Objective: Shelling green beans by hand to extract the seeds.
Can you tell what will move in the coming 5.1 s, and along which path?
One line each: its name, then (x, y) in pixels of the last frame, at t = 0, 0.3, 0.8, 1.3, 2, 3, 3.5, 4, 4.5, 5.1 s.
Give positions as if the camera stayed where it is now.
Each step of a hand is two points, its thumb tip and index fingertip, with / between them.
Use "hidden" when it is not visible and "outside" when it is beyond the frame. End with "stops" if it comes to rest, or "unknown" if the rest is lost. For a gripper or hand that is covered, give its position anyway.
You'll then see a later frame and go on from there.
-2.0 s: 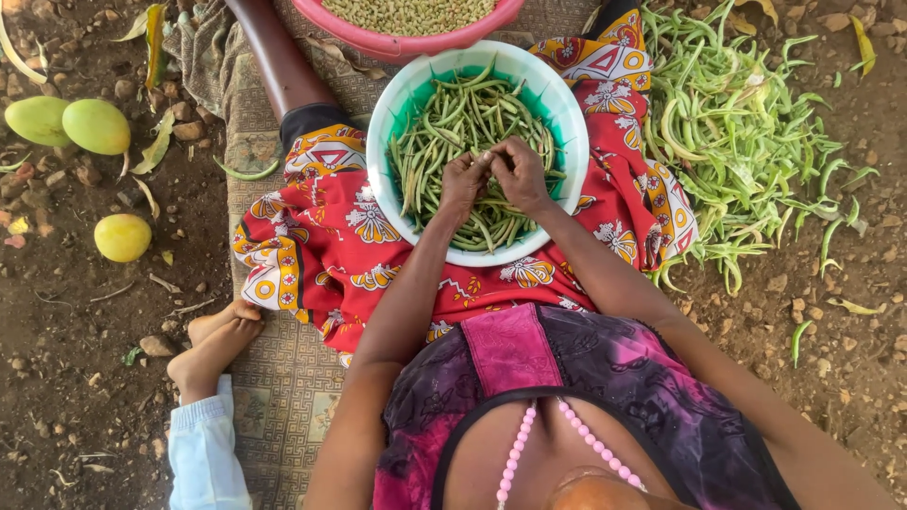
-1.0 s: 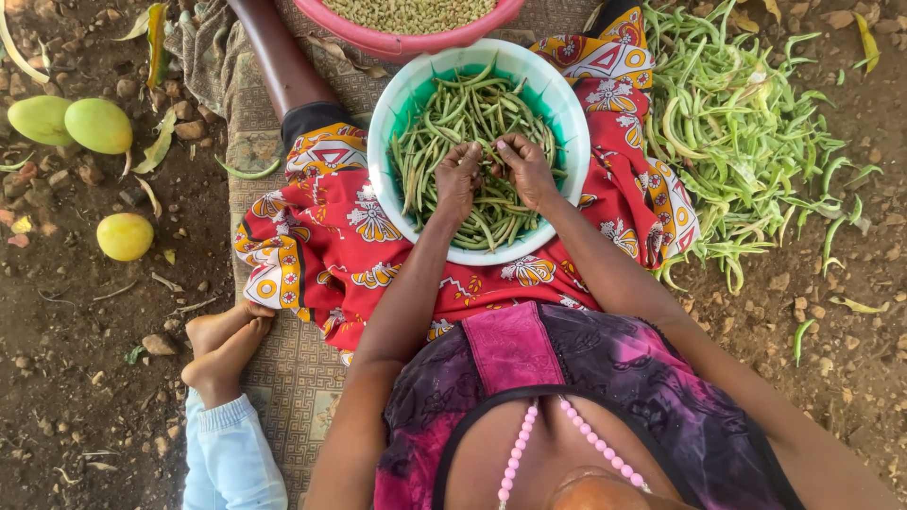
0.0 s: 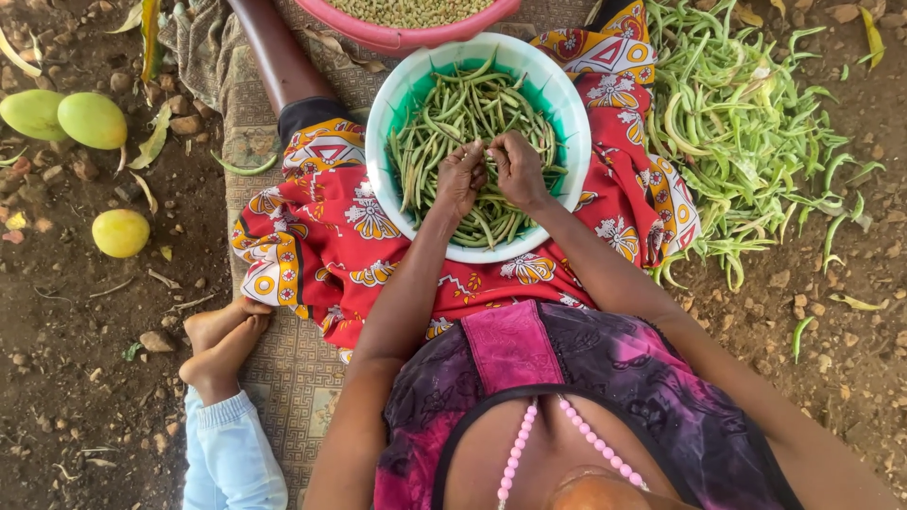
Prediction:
green bean pod: hidden hidden hidden hidden hidden hidden hidden hidden (481, 136) (488, 157)
left hand: (477, 141)/(485, 146) (474, 140)/(477, 146) (475, 141)/(484, 144) (488, 147)/(485, 151) (477, 153)/(485, 148) (454, 136)/(480, 137) (455, 136)/(472, 131) (455, 138)/(471, 132) (464, 136)/(475, 137) (478, 143)/(501, 145)
right hand: (494, 140)/(491, 149) (488, 144)/(484, 148) (488, 148)/(488, 157) (498, 144)/(493, 151) (490, 146)/(483, 150) (481, 128)/(492, 130) (485, 125)/(492, 122) (492, 126)/(487, 101) (483, 139)/(494, 137) (492, 131)/(471, 132)

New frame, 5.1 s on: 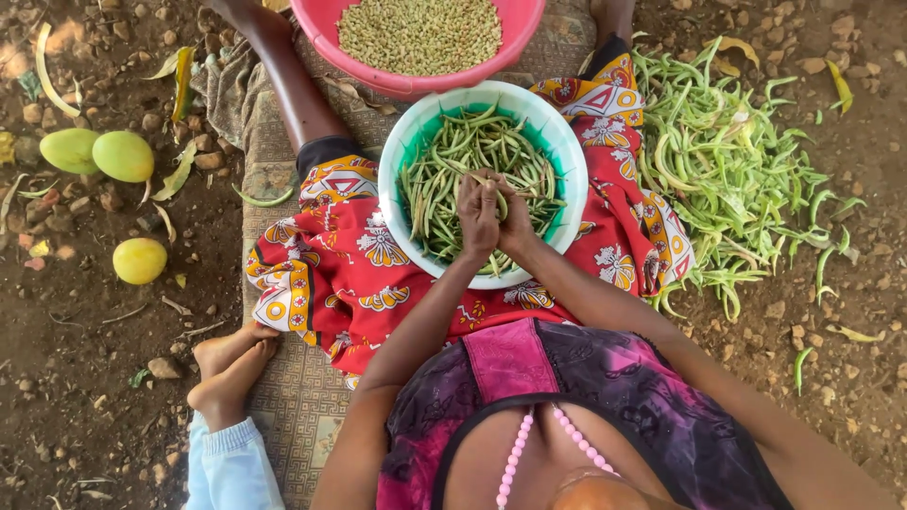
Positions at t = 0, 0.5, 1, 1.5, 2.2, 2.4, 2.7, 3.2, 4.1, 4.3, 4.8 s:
green bean pod: (493, 193) (487, 201) (460, 193) (466, 179) (470, 193) (469, 188) (471, 188) (476, 190) (489, 174) (498, 171) (471, 189)
handful of shelled beans: hidden (497, 211) outside hidden hidden hidden hidden hidden hidden hidden hidden
left hand: (484, 180)/(505, 182) (471, 175)/(496, 185) (447, 170)/(465, 171) (456, 169)/(466, 164) (458, 174)/(468, 183) (458, 176)/(469, 183) (471, 180)/(472, 186) (477, 185)/(476, 190) (470, 187)/(475, 183) (468, 186)/(473, 181) (469, 179)/(473, 175)
right hand: (495, 170)/(476, 170) (506, 170)/(484, 171) (501, 15)/(494, 14) (466, 192)/(474, 171) (477, 187)/(470, 203) (475, 188)/(466, 200) (478, 185)/(475, 199) (485, 186)/(482, 202) (490, 174)/(489, 171) (500, 167)/(494, 171) (470, 193)/(473, 200)

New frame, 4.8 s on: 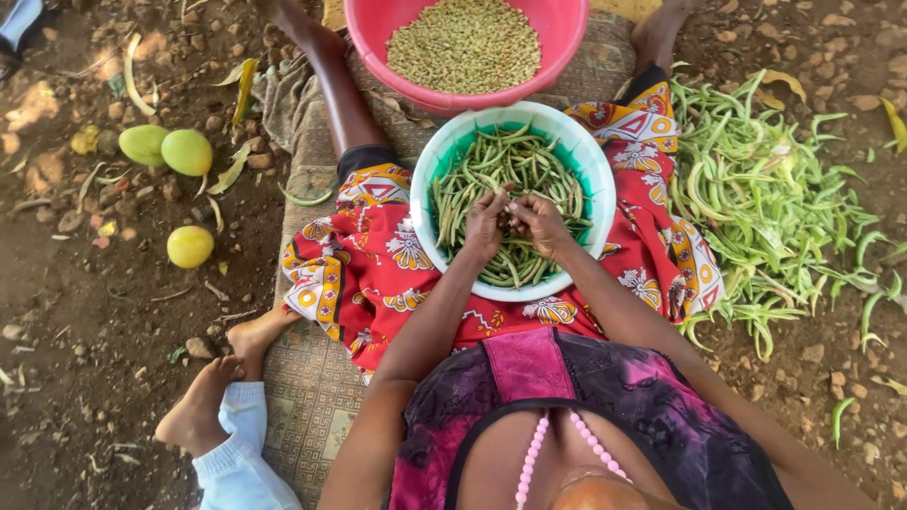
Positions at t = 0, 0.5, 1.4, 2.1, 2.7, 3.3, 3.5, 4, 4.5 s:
green bean pod: (510, 200) (515, 204) (519, 201) (561, 178) hidden hidden hidden hidden hidden
left hand: (509, 189)/(513, 186) (515, 199)/(513, 204) (518, 197)/(511, 206) (509, 208)/(521, 197) (505, 194)/(513, 183) (507, 187)/(507, 193) (503, 186)/(505, 190) (503, 188)/(510, 195) (521, 196)/(511, 201)
right hand: (509, 203)/(511, 210) (521, 197)/(520, 207) (531, 201)/(524, 206) (563, 178)/(555, 178) (533, 135)/(523, 133) (515, 203)/(516, 200) (519, 205)/(515, 203) (519, 207)/(515, 209) (525, 202)/(521, 202)

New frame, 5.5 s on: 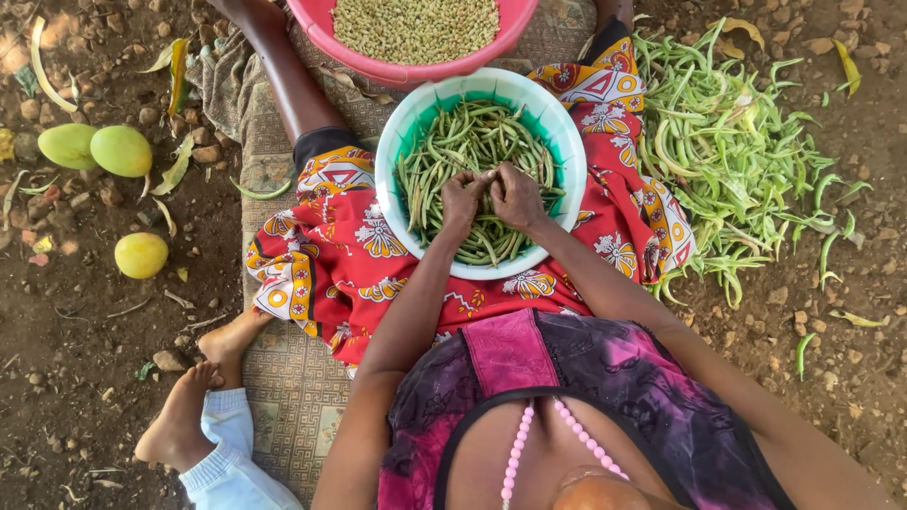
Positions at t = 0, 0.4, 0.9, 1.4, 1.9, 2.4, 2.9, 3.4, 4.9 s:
green bean pod: (485, 174) (480, 178) (484, 173) (488, 177) (479, 178) (489, 175) (480, 177) (634, 103) hidden
left hand: (488, 170)/(485, 178) (478, 181)/(483, 184) (476, 172)/(485, 177) (485, 172)/(481, 184) (478, 181)/(481, 181) (489, 172)/(488, 178) (474, 179)/(482, 171) (475, 170)/(490, 176) (471, 165)/(472, 164)
right hand: (495, 172)/(492, 175) (487, 179)/(490, 188) (494, 174)/(489, 170) (492, 178)/(492, 182) (494, 174)/(487, 169) (500, 170)/(498, 175) (483, 179)/(484, 179) (639, 103)/(629, 110) (495, 176)/(488, 175)

